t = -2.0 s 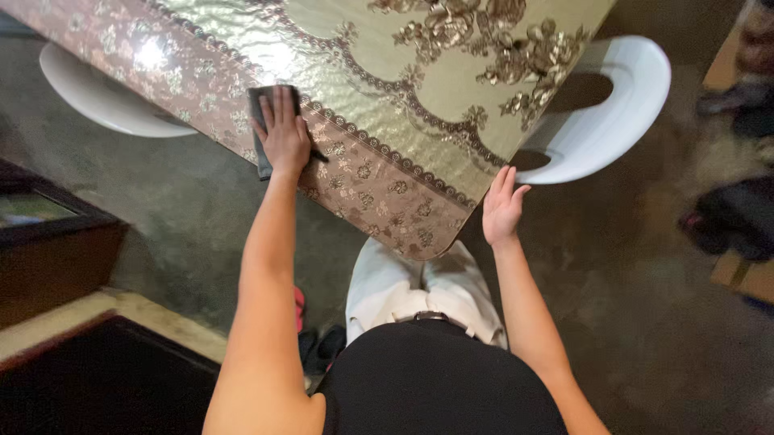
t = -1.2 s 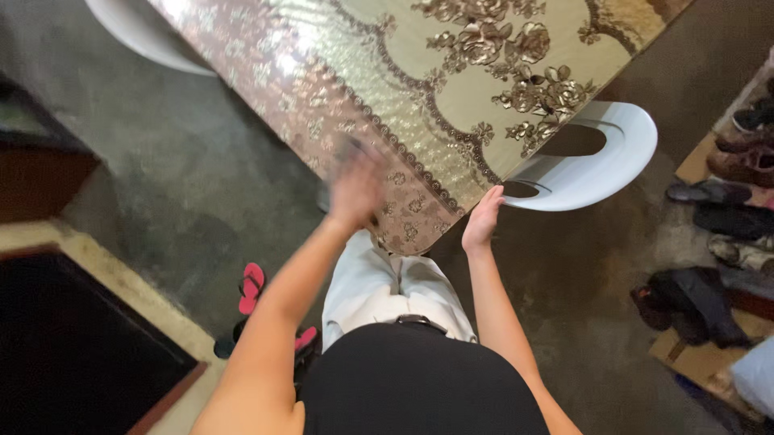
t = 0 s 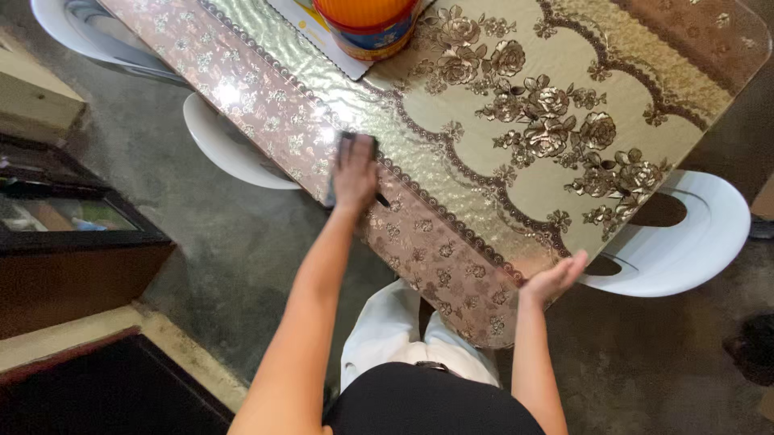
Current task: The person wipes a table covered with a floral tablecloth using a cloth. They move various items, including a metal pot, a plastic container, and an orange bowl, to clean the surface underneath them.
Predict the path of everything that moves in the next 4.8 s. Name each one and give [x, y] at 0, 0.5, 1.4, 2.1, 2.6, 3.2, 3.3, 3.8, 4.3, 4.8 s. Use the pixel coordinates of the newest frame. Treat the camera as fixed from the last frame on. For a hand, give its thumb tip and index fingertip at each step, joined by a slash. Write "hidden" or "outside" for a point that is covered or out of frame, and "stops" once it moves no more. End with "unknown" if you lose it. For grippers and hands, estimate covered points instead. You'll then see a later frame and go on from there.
gray and yellow-green cleaning cloth with black trim: [352, 169] [485, 278] [512, 239] [537, 248] [505, 126] [487, 80] [472, 51] [629, 195] [553, 51] [555, 169]
left hand: [375, 161]/[367, 134] [512, 308]/[533, 280] [540, 248]/[556, 229] [553, 257]/[578, 247] [513, 135]/[524, 107] [501, 82]/[509, 53] [497, 50]/[505, 9] [639, 213]/[677, 202] [577, 50]/[573, 35] [571, 183]/[599, 165]
right hand: [569, 261]/[580, 253] [566, 260]/[569, 251] [568, 275]/[576, 253] [567, 285]/[584, 265] [559, 281]/[589, 266] [562, 283]/[601, 275] [564, 284]/[605, 277] [559, 277]/[605, 278] [564, 280]/[604, 276] [553, 286]/[589, 277]

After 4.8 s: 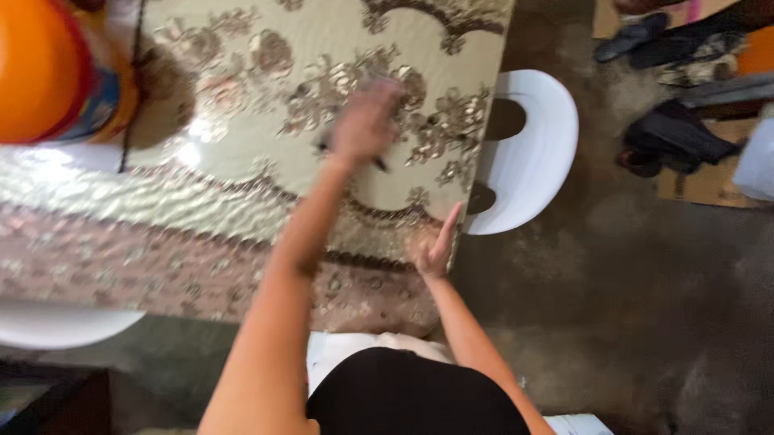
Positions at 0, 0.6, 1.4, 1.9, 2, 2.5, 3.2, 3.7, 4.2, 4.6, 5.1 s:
gray and yellow-green cleaning cloth with black trim: [360, 123] [394, 280] [358, 310] [143, 309] [99, 307] [256, 288] [85, 205] outside [178, 288] outside [180, 262]
left hand: [387, 127]/[396, 94] [418, 295]/[421, 256] [384, 314]/[382, 287] [158, 298]/[134, 276] [109, 289]/[81, 270] [275, 295]/[280, 272] [87, 188]/[65, 167] outside [196, 280]/[190, 255] outside [197, 267]/[206, 244]
right hand: [424, 242]/[459, 206] [451, 216]/[450, 196] [419, 223]/[406, 196] [347, 243]/[340, 212] [347, 241]/[345, 208] [283, 248]/[289, 214] [291, 249]/[301, 218] [308, 247]/[321, 214] [241, 222]/[264, 186] [195, 242]/[212, 202] [136, 257]/[146, 217]

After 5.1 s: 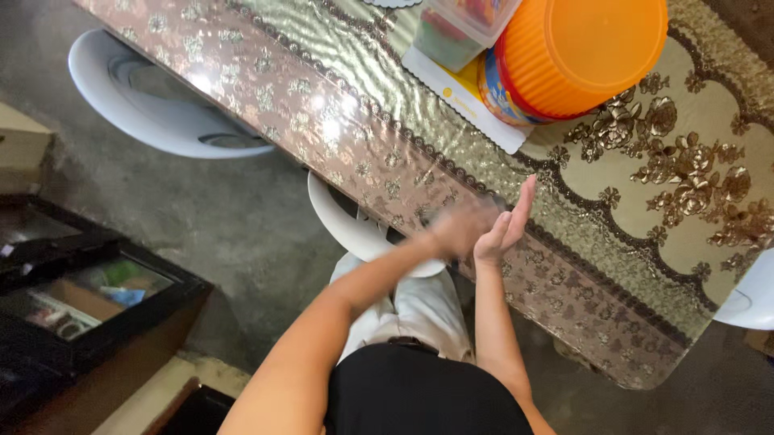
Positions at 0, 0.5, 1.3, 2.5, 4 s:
gray and yellow-green cleaning cloth with black trim: [460, 225] [443, 165] [402, 184] [317, 102] [323, 47]
left hand: [477, 237]/[500, 222] [455, 168]/[474, 140] [426, 176]/[423, 153] [348, 120]/[338, 83] [334, 51]/[331, 39]
right hand: [507, 213]/[526, 184] [512, 234]/[529, 209] [525, 233]/[532, 205] [392, 119]/[412, 99] [396, 167]/[420, 155]

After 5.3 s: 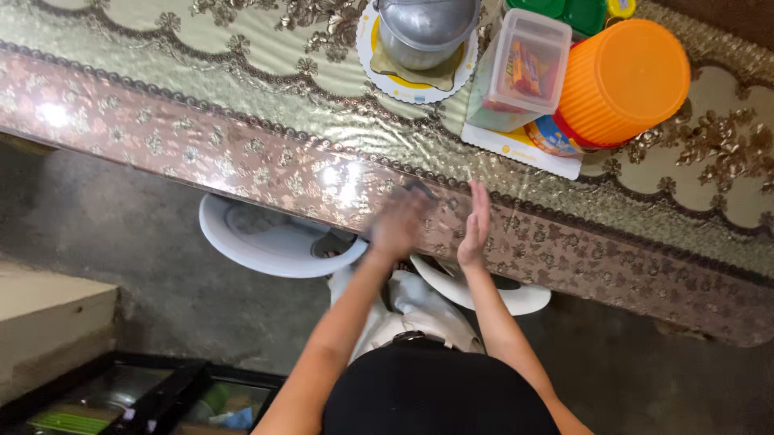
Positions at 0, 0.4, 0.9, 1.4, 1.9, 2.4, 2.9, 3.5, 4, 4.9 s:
gray and yellow-green cleaning cloth with black trim: [400, 215] [220, 158] [237, 162] [140, 133] [358, 187] [208, 79] [268, 59] [358, 99] [203, 62] [179, 158]
left hand: [419, 219]/[422, 196] [249, 149]/[226, 123] [263, 157]/[241, 137] [153, 121]/[135, 105] [378, 202]/[388, 181] [224, 67]/[199, 47] [280, 54]/[287, 37] [370, 116]/[384, 92] [226, 52]/[204, 33] [198, 148]/[172, 132]
right hand: [473, 216]/[480, 183] [418, 196]/[430, 170] [387, 198]/[390, 185] [400, 188]/[400, 182] [391, 189]/[415, 176] [377, 187]/[399, 172] [376, 184]/[395, 171] [370, 187]/[392, 174] [365, 190]/[389, 176] [367, 209]/[398, 187]

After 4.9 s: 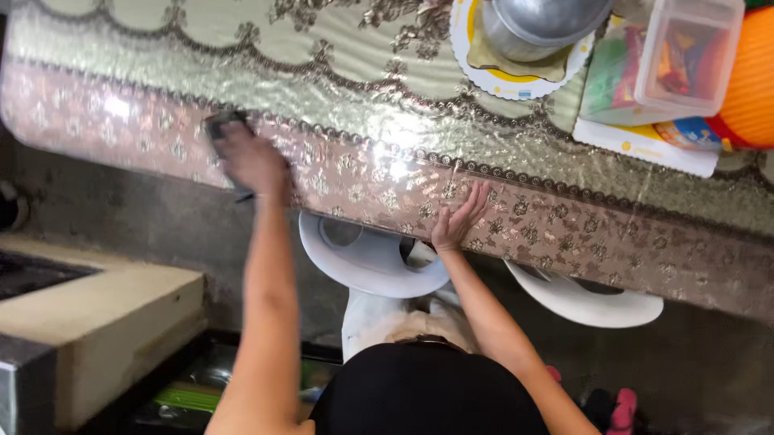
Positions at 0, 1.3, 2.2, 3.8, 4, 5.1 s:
gray and yellow-green cleaning cloth with black trim: [242, 152] [124, 123] [240, 128] [468, 106] [416, 74] [269, 84]
left hand: [260, 141]/[234, 125] [146, 112]/[120, 85] [249, 132]/[260, 114] [482, 113]/[492, 89] [431, 87]/[442, 59] [262, 83]/[253, 74]
right hand: [447, 208]/[478, 182] [361, 171]/[374, 156] [345, 169]/[364, 154] [465, 203]/[500, 204] [467, 201]/[500, 200] [416, 141]/[440, 140]

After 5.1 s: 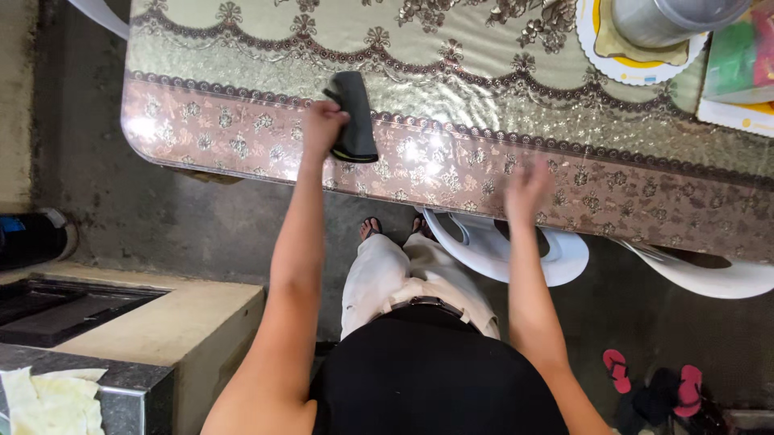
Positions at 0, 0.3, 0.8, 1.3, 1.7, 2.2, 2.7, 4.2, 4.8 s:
gray and yellow-green cleaning cloth with black trim: [352, 117] [399, 141] [368, 150] [371, 139] [369, 143] [381, 43] [400, 158] [400, 113] outside
left hand: [346, 117]/[336, 109] [393, 141]/[387, 118] [321, 157]/[317, 136] [333, 154]/[332, 155] [332, 140]/[332, 138] outside [348, 205]/[353, 202] [418, 122]/[424, 90] outside
right hand: [519, 160]/[539, 156] [412, 130]/[421, 114] [394, 177]/[402, 136] [412, 155]/[410, 152] [415, 142]/[414, 143] outside [442, 204]/[438, 201] [416, 115]/[428, 92] [522, 188]/[529, 183]

